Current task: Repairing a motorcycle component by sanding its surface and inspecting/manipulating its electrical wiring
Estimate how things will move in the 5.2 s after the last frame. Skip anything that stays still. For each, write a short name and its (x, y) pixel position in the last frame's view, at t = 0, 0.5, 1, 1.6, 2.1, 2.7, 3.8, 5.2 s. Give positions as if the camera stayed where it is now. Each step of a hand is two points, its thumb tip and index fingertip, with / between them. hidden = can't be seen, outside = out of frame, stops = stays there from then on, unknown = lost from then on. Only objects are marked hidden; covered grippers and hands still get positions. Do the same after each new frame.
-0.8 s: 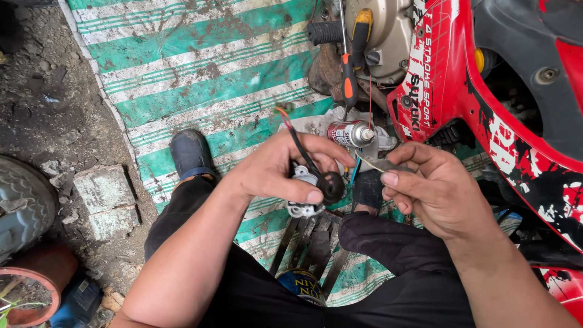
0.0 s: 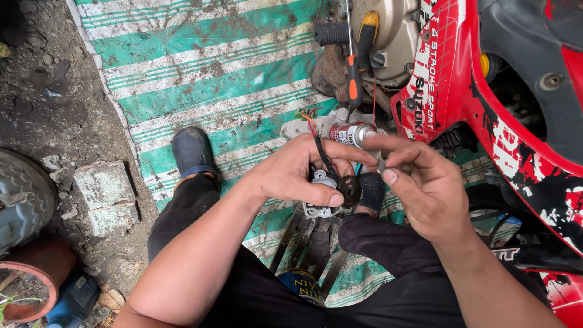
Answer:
ignition switch assembly with black cap and wires: (332, 191) (333, 184) (338, 184) (338, 183) (337, 183) (338, 179) (337, 178) (306, 130)
small piece of sandpaper: (382, 164) (369, 164) (363, 174) (361, 172) (361, 174) (359, 174) (359, 178) hidden
left hand: (336, 205)/(371, 167) (335, 197)/(353, 170) (345, 197)/(355, 173) (346, 194)/(356, 170) (346, 194)/(355, 171) (345, 192)/(355, 171) (340, 196)/(356, 170) (306, 127)/(317, 97)
right hand: (386, 181)/(388, 173) (379, 190)/(370, 176) (368, 190)/(359, 176) (371, 188)/(362, 173) (370, 190)/(360, 175) (368, 191)/(359, 174) (367, 192)/(360, 176) (350, 207)/(349, 204)

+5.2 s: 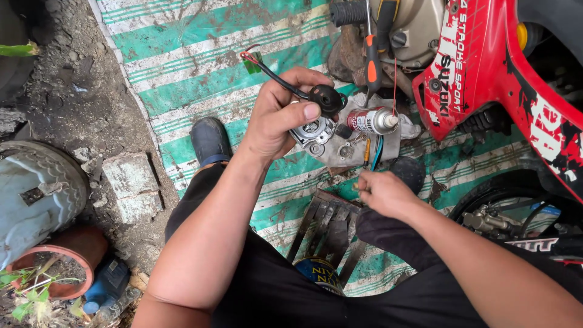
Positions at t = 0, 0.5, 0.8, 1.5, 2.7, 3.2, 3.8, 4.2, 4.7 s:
ignition switch assembly with black cap and wires: (316, 115) (321, 142) (305, 130) (305, 104) (316, 118) (313, 117) (319, 126) stops
small white plate with copper contacts: hidden hidden hidden hidden (438, 182) (425, 146) (416, 147) stops
left hand: (316, 110)/(327, 79) (323, 144)/(332, 113) (297, 125)/(304, 97) (311, 112)/(308, 70) (326, 117)/(320, 90) (320, 113)/(315, 98) (326, 122)/(319, 118) (334, 129)/(321, 122) (329, 130)/(318, 124)
right hand: (365, 197)/(363, 193) (372, 204)/(370, 184) (370, 190)/(370, 181) (335, 126)/(335, 129) (451, 198)/(440, 168) (435, 159)/(426, 138) (429, 157)/(418, 137) stops

